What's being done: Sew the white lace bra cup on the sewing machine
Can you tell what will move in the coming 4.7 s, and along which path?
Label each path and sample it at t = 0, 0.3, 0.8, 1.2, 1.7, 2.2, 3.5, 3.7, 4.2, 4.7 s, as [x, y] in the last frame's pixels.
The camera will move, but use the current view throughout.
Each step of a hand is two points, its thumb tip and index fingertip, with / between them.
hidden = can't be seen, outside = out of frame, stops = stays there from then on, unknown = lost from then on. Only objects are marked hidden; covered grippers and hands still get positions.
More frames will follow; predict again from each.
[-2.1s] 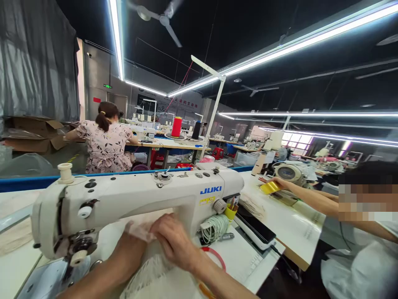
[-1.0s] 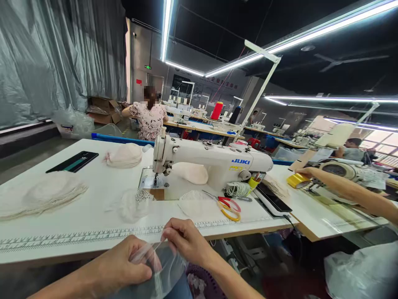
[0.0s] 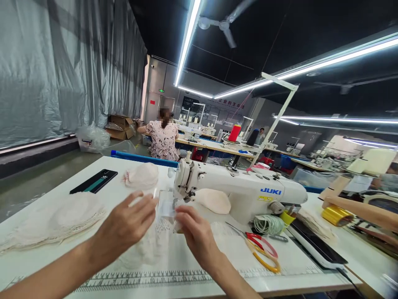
white lace bra cup: [146, 246] [146, 246] [155, 236] [168, 244] [171, 236] [171, 233] [175, 224] [175, 223] stops
sheer white mesh lining piece: [162, 224] [152, 239] [155, 238] [167, 245] [171, 237] [172, 234] [175, 224] stops
left hand: [152, 209]/[154, 213] [143, 242]/[145, 244] [157, 240]/[153, 239] [152, 222]/[155, 225] [170, 222]/[173, 219] [168, 216]/[171, 219] [169, 214]/[174, 218] [168, 211]/[174, 215] [182, 227]/[179, 228] [173, 226]/[175, 233]
right hand: [181, 218]/[173, 221] [170, 233]/[165, 235] [167, 244]/[168, 243] [188, 259]/[188, 243] [180, 222]/[180, 217] [180, 223]/[179, 223] [171, 226]/[181, 219] [173, 224]/[180, 216] [180, 232]/[183, 235] [182, 234]/[185, 241]

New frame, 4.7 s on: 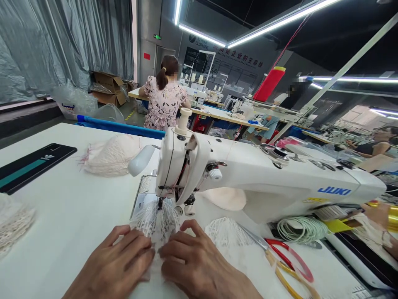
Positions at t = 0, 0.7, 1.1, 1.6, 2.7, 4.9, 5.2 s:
white lace bra cup: [156, 233] [153, 233] [155, 233] [156, 233] [156, 198] [136, 286] [131, 289]
sheer white mesh lining piece: [156, 237] [153, 238] [155, 237] [156, 238] [156, 198] [136, 289] [129, 295]
left hand: [148, 255]/[154, 258] [143, 259]/[152, 264] [143, 266]/[152, 268] [143, 272]/[158, 266] [161, 214]/[165, 215] [110, 283]/[125, 285] [131, 251]/[125, 261]
right hand: [166, 265]/[171, 277] [162, 267]/[166, 277] [160, 274]/[170, 279] [162, 276]/[172, 283] [156, 239]/[164, 203] outside/[144, 250] [155, 260]/[147, 259]

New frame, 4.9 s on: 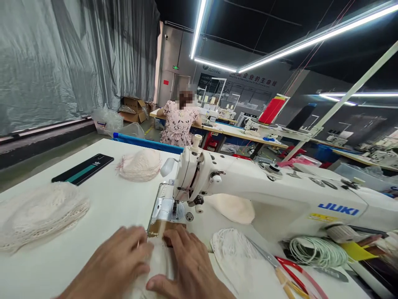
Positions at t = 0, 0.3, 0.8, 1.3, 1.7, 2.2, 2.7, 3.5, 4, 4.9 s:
white lace bra cup: [158, 264] [154, 267] outside hidden hidden hidden hidden hidden hidden hidden
sheer white mesh lining piece: [158, 266] [152, 272] outside hidden hidden hidden hidden hidden hidden hidden
left hand: [140, 258]/[150, 263] [154, 239]/[149, 246] outside unknown
right hand: [146, 283]/[164, 239] [172, 249]/[165, 248] outside unknown

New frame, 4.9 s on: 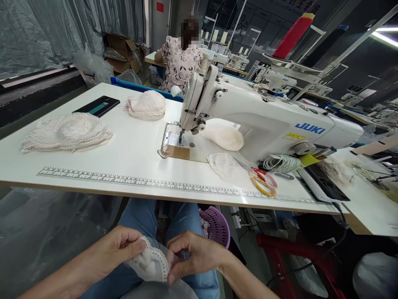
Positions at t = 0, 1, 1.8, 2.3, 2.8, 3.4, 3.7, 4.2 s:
white lace bra cup: [149, 262] [153, 256] [153, 260] [151, 264] [150, 258] [155, 251] [156, 251] [151, 254]
sheer white mesh lining piece: [149, 262] [152, 258] [153, 261] [151, 265] [151, 258] [155, 252] [156, 253] [150, 256]
left hand: [154, 246]/[150, 262] [162, 238]/[147, 257] [156, 257]/[153, 269] [153, 255]/[143, 277] [143, 240]/[145, 245] [161, 238]/[160, 253] [161, 240]/[158, 253] [156, 244]/[150, 260]
right hand: [170, 296]/[170, 277] [167, 293]/[165, 260] [161, 262]/[167, 262] [155, 267]/[165, 266] [182, 282]/[170, 265] [166, 256]/[170, 251] [166, 250]/[168, 250] [164, 240]/[167, 253]

